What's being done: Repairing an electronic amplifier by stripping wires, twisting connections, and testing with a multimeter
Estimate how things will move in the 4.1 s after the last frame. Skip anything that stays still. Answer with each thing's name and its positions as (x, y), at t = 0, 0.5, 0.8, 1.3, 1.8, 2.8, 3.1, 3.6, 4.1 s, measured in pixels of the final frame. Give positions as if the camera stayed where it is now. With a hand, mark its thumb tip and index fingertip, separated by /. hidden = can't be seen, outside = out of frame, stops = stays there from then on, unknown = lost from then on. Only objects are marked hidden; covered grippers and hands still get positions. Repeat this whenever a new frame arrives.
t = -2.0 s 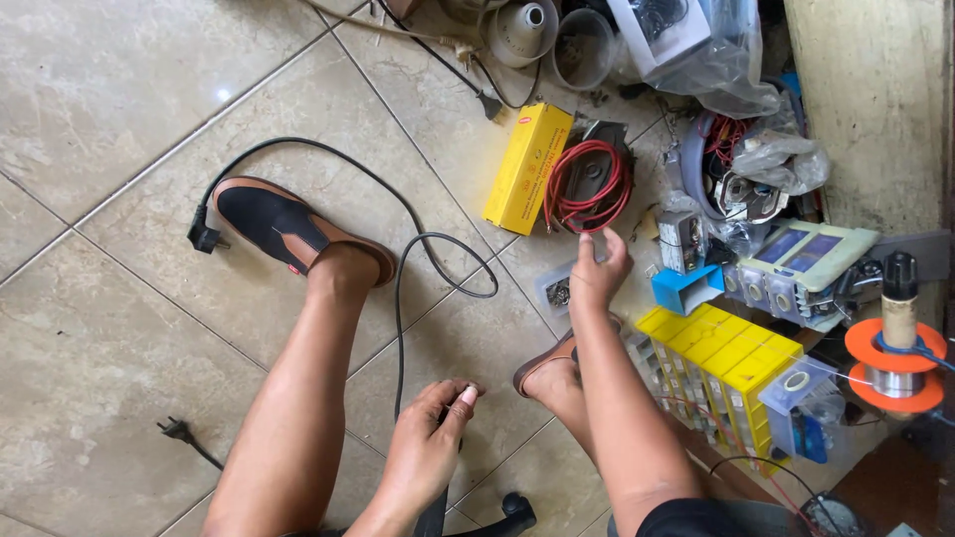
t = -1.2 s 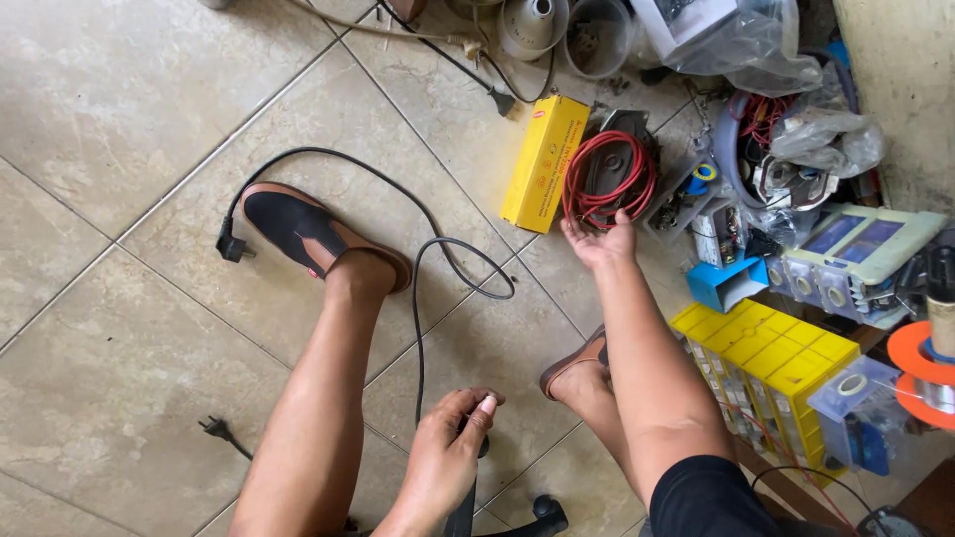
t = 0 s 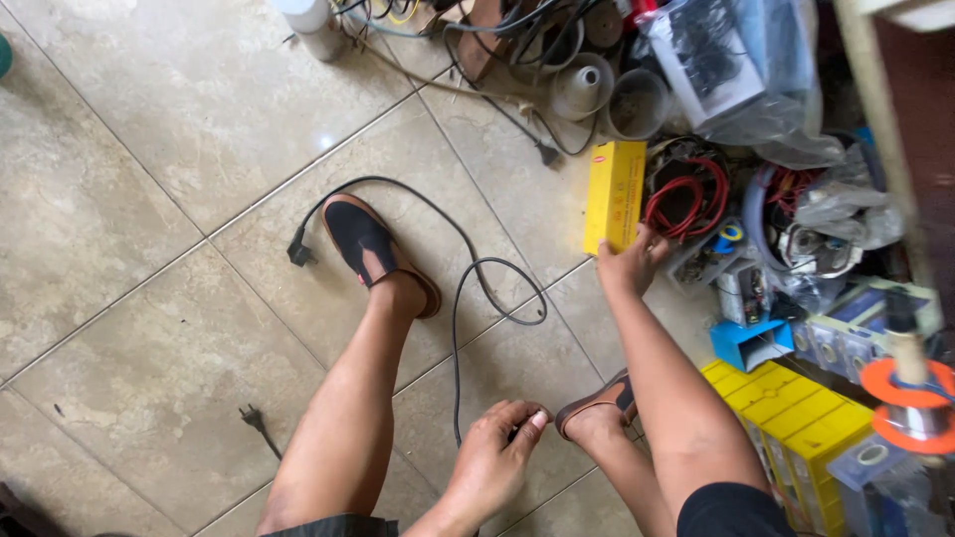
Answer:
black power cord with plug: (477, 261) (592, 375) outside outside outside outside outside outside outside
yellow cardboard box: (613, 197) (628, 221) (628, 221) (628, 221) (628, 221) (628, 221) (628, 221) hidden hidden
left hand: (543, 417)/(549, 422) (662, 464)/(676, 421) outside outside outside unknown
right hand: (607, 245)/(636, 228) outside outside outside outside outside outside outside outside

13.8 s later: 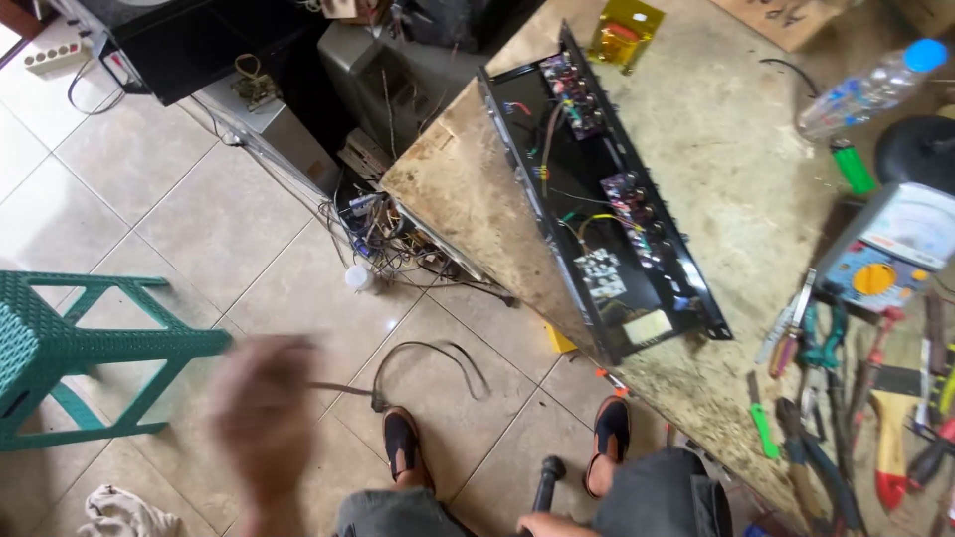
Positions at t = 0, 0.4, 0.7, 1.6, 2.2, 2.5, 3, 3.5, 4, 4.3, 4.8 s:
black power cord with plug: (440, 349) (392, 428) (543, 485) outside (603, 522) (602, 523) (604, 525) outside (606, 493) (614, 498) (599, 490)
open black amplifier chassis: (601, 201) (601, 201) (601, 201) (601, 201) (601, 201) (601, 201) (601, 201) (601, 201) (601, 201) (593, 208) (606, 222)
green utility knife: (761, 421) (761, 421) (761, 421) (730, 432) (737, 468) (706, 462) (702, 462) (754, 404) (754, 368) (724, 337) (715, 340)
left hand: (304, 347)/(306, 349) (342, 361)/(327, 354) (579, 418)/(573, 407) (667, 435)/(678, 428) (681, 436)/(672, 423) (684, 437)/(677, 425) (675, 436)/(674, 426) (650, 398)/(649, 392) (620, 359)/(616, 356) (627, 365)/(624, 361) (634, 359)/(632, 354)
right hand: (518, 526)/(528, 531) (527, 504)/(528, 466) (714, 487)/(726, 471) (728, 467)/(737, 458) (740, 493)/(748, 474) (706, 480)/(714, 464) (705, 479)/(709, 463) (759, 432)/(775, 420) (746, 385)/(756, 360) (709, 345)/(714, 334) (704, 350)/(705, 344)

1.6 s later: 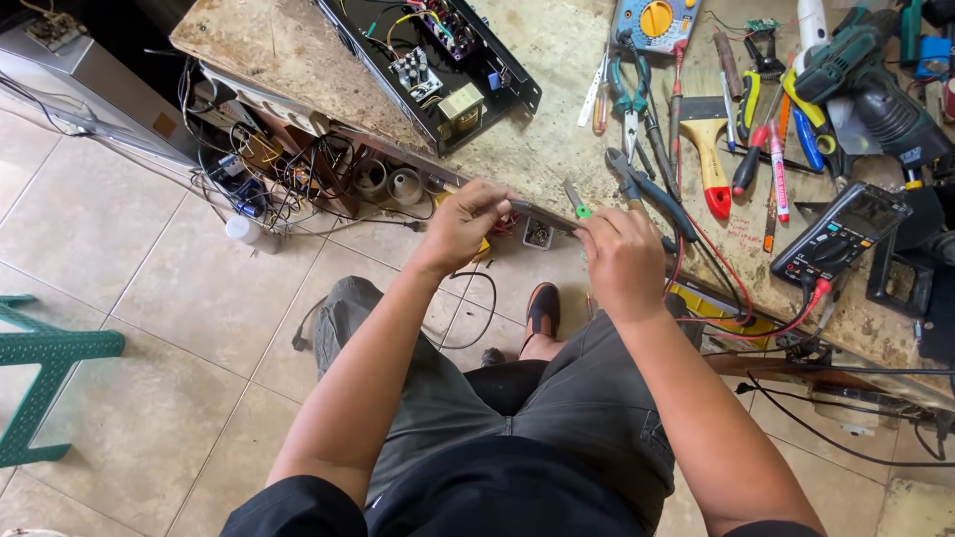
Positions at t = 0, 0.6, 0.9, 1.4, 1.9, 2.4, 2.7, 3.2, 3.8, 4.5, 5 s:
black power cord with plug: (486, 321) (480, 316) (479, 318) (480, 319) (469, 307) (456, 264) (464, 266) (455, 270) (450, 277) (435, 297) (402, 285)
open black amplifier chassis: (425, 45) (425, 45) (425, 45) (425, 45) (425, 45) (425, 45) (400, 24) (404, 20) (407, 26) (400, 20) (430, 61)
green utility knife: (579, 207) (586, 229) (554, 226) (553, 231) (581, 159) (578, 133) (550, 117) (541, 120) (521, 110) (509, 86) (583, 203)
left hand: (510, 206)/(516, 195) (526, 210)/(519, 204) (529, 209)/(523, 204) (521, 212)/(520, 204) (467, 151)/(464, 146) (425, 116)/(419, 111) (434, 121)/(427, 115) (448, 126)/(444, 119) (466, 129)/(463, 128) (440, 134)/(435, 124) (501, 203)/(498, 198)
right hand: (579, 232)/(583, 219) (585, 240)/(587, 218) (550, 233)/(550, 212) (552, 236)/(548, 217) (582, 171)/(588, 151) (565, 136)/(568, 113) (524, 108)/(537, 112) (521, 115)/(528, 118) (497, 126)/(502, 112) (484, 110)/(493, 107) (584, 215)/(582, 197)

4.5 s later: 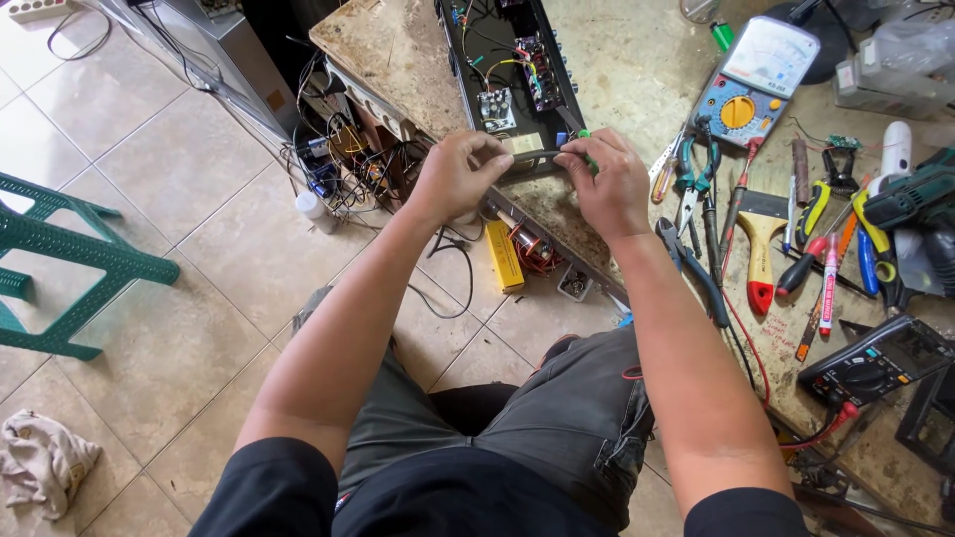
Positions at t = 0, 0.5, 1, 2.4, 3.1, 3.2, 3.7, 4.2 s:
black power cord with plug: (464, 306) (437, 286) (457, 291) (451, 293) (441, 308) (440, 307) (434, 302) (423, 302)
open black amplifier chassis: (504, 60) (515, 94) stops
green utility knife: (583, 137) (626, 257) (597, 267) (590, 253) (586, 252) (584, 251) stops
left hand: (510, 162)/(508, 153) (548, 238)/(546, 233) (579, 252)/(579, 242) (578, 252)/(572, 250) (575, 252)/(560, 255) (575, 253)/(559, 256) (574, 247)/(556, 256) (570, 255)/(558, 252)
right hand: (556, 152)/(564, 151) (622, 269)/(625, 252) (599, 282)/(600, 263) (593, 268)/(591, 255) (588, 265)/(591, 250) (589, 269)/(590, 255) (586, 265)/(591, 252) (588, 261)/(586, 250)

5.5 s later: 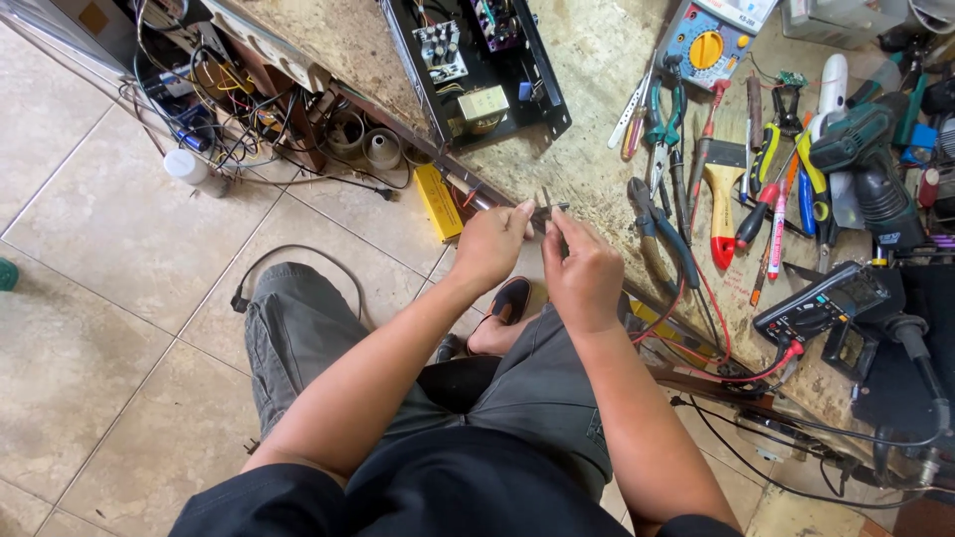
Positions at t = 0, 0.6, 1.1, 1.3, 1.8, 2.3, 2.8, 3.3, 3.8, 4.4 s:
black power cord with plug: (360, 298) (365, 301) (464, 329) (476, 325) (528, 218) (407, 323) (409, 361) (422, 338) (399, 315) (431, 336)
green utility knife: (549, 210) (551, 214) (558, 221) (555, 213) (585, 207) (622, 201) (622, 201) (622, 201) (597, 203) (629, 252)
left hand: (529, 204)/(535, 238) (533, 215)/(526, 227) (543, 199)/(537, 231) (543, 198)/(539, 224) (518, 220)/(520, 213) (530, 255)/(538, 242) (529, 269)/(531, 254) (563, 283)/(551, 253) (534, 242)/(525, 221) (550, 276)/(559, 210)
right hand: (551, 229)/(550, 213) (552, 232)/(552, 217) (557, 220)/(560, 204) (555, 219)/(559, 202) (548, 226)/(549, 205) (557, 256)/(569, 239) (555, 268)/(564, 263) (582, 256)/(588, 243) (569, 240)/(590, 221) (628, 270)/(629, 240)

